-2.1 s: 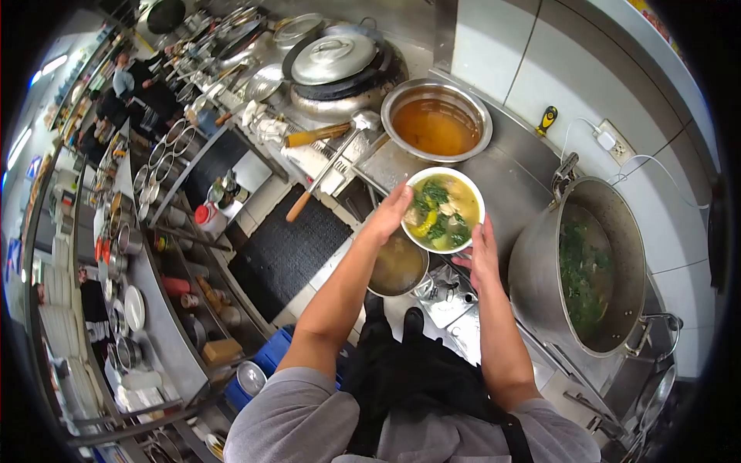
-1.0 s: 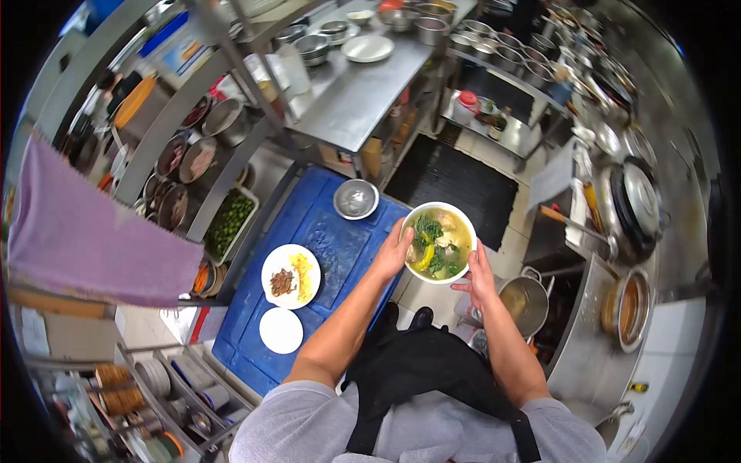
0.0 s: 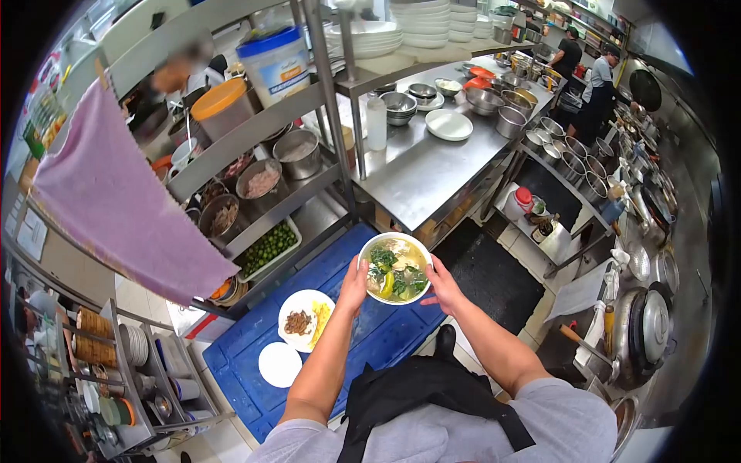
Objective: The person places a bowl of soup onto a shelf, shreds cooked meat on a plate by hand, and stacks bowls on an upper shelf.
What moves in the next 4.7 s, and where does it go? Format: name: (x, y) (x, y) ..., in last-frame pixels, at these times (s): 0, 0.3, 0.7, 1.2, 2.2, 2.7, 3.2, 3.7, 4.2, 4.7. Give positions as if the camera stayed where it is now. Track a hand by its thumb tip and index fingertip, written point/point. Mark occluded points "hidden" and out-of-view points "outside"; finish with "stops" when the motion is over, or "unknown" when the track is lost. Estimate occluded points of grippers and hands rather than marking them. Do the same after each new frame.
white bowl of soup: (395, 269) (411, 229) (422, 193) (416, 184) stops
small round white plate: (280, 365) (280, 365) (280, 365) (280, 365) (280, 365) (282, 377) (346, 340) (426, 284) (460, 242) (417, 224)
left hand: (364, 260)/(365, 254) (386, 221)/(384, 220) (403, 181)/(402, 185) (398, 176)/(393, 182) (286, 382)/(293, 385) (279, 386)/(275, 389) unknown
right hand: (426, 265)/(429, 256) (443, 219)/(442, 211) (447, 176)/(445, 174) (437, 165)/(436, 167) (543, 306)/(541, 309) (505, 306)/(506, 307) unknown

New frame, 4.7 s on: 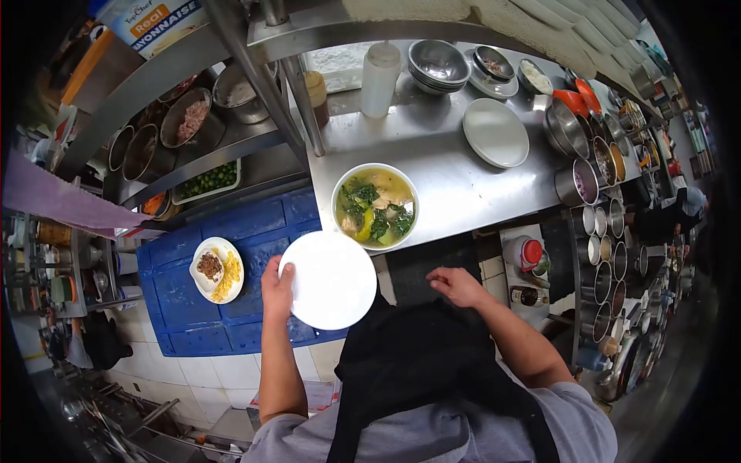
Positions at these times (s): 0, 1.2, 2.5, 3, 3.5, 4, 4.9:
small round white plate: (328, 280) (383, 215) (443, 203) (475, 205) (455, 200) stops
long steel ladle with wooden handle: hidden hidden hidden hidden hidden outside (512, 364)
left hand: (291, 263)/(293, 261) (344, 239)/(340, 232) (379, 229)/(367, 209) (346, 253)/(326, 236) (369, 367)/(352, 368) (465, 412)/(457, 413) (448, 364)/(437, 361)
right hand: (434, 284)/(431, 278) (434, 201)/(433, 199) (476, 198)/(475, 188) (503, 209)/(505, 204) (488, 201)/(486, 193) (464, 405)/(446, 413) (549, 310)/(532, 298)

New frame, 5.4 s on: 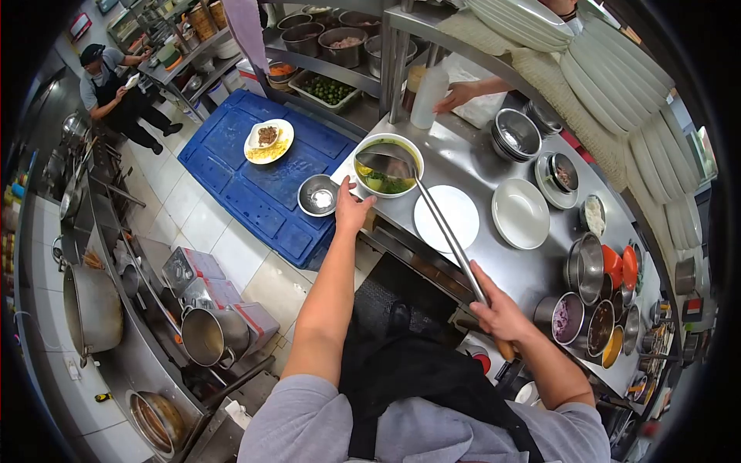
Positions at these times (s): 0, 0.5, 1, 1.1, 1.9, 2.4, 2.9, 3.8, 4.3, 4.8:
long steel ladle with wooden handle: (441, 225) (394, 210) (375, 206) (374, 207) (391, 207) (328, 240) (261, 459) hidden hidden hidden
left hand: (374, 201)/(347, 178) (366, 193)/(347, 160) (363, 190)/(349, 159) (363, 190)/(349, 159) (366, 226)/(360, 209) (393, 277)/(380, 257) (258, 446)/(258, 446) (325, 227)/(322, 197) (354, 178)/(358, 140) (328, 111)/(327, 104)
right hand: (475, 308)/(475, 264) (421, 312)/(434, 264) (393, 311)/(412, 264) (392, 311)/(410, 264) (421, 313)/(432, 267) (428, 298)/(403, 261) (380, 363)/(347, 349) (427, 221)/(434, 192) (402, 186)/(416, 155) (381, 213)/(396, 213)

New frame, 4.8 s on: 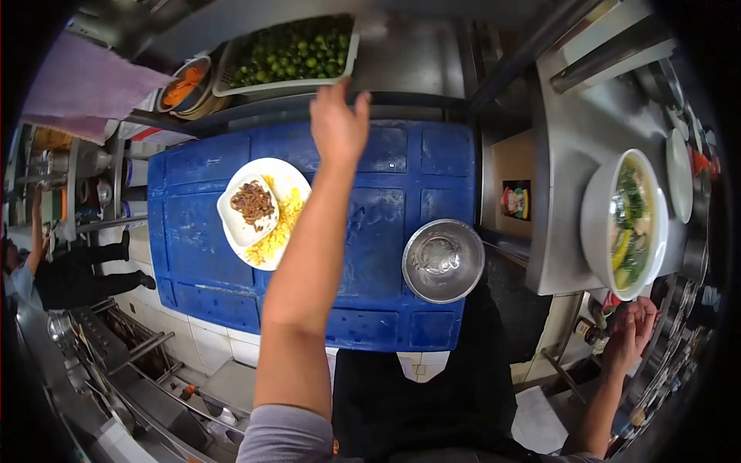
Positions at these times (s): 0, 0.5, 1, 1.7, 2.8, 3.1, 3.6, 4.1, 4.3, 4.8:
white bowl of soup: (623, 225) (623, 225) (617, 222) (588, 212) (410, 82) (409, 66) (419, 78) (422, 65) (420, 55) (420, 55)
left hand: (367, 98)/(350, 82) (375, 82)/(354, 62) (604, 280)/(620, 170) (563, 300)/(567, 152) (356, 78)/(359, 59) (365, 44)/(364, 37) (388, 38)/(388, 46) (384, 50)/(375, 52) (388, 104)/(367, 92) (287, 381)/(282, 364)
right hand: (633, 311)/(644, 295) (627, 299)/(646, 277) (633, 293)/(655, 227) (616, 299)/(640, 205) (458, 74)/(466, 79) (457, 36)/(460, 46) (451, 48)/(449, 57) (444, 49)/(459, 51) (449, 106)/(471, 90) (666, 305)/(661, 304)

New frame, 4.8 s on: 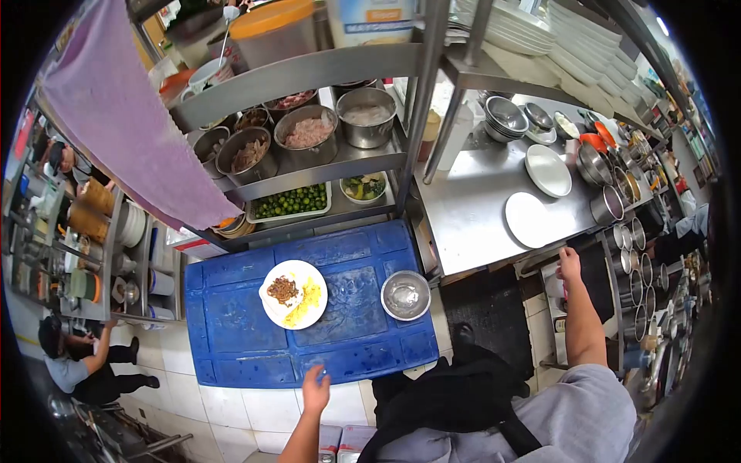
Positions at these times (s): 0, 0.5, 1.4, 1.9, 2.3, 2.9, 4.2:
small round white plate: (529, 219) (524, 220) (373, 240) (370, 186) (373, 186) (362, 184) (368, 186)
square white plate: hidden hidden (127, 408) (127, 408) (127, 408) (127, 408) (361, 340)
piece of cooked meat: hidden hidden hidden (191, 387) (191, 387) (191, 387) (370, 344)
left hand: (328, 376)/(323, 366) (472, 346)/(466, 334) (368, 259)/(356, 253) (356, 190)/(343, 191) (354, 190)/(344, 191) (356, 192)/(341, 199) (371, 358)/(363, 357)
right hand: (559, 247)/(559, 250) (539, 231)/(544, 228) (441, 234)/(428, 213) (431, 234)/(417, 216) stops

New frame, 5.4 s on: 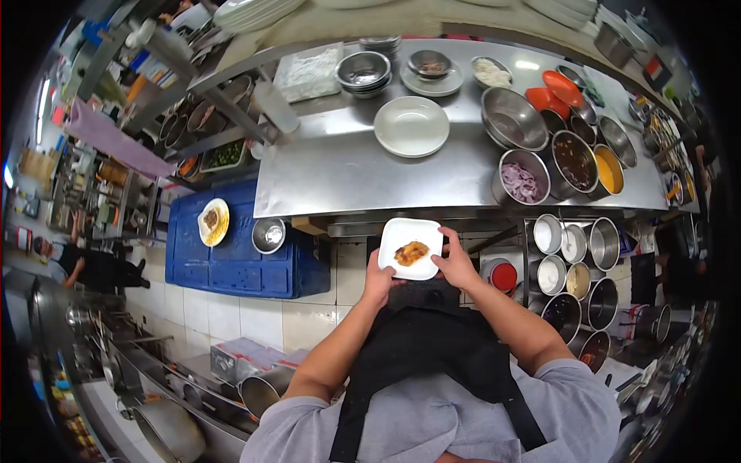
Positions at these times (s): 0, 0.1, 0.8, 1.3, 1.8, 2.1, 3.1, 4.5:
square white plate: (411, 248) (419, 234) (364, 184) (355, 178) stops
piece of cooked meat: (411, 252) (425, 235) (343, 155) (332, 134) (324, 131) (324, 131) (311, 130) (318, 142)
left hand: (393, 270)/(385, 247) (399, 254)/(392, 229) (358, 182)/(361, 173) (360, 176)/(362, 161) (356, 172)/(356, 163) (356, 173)/(357, 166) (352, 163)/(357, 161) (349, 168)/(356, 168)
right hand: (432, 256)/(439, 230) (439, 247)/(449, 216) (379, 192)/(393, 165) (366, 172)/(365, 168) (365, 168)/(366, 165) (364, 171)/(366, 167) (359, 160)/(363, 158) (372, 158)/(371, 155)

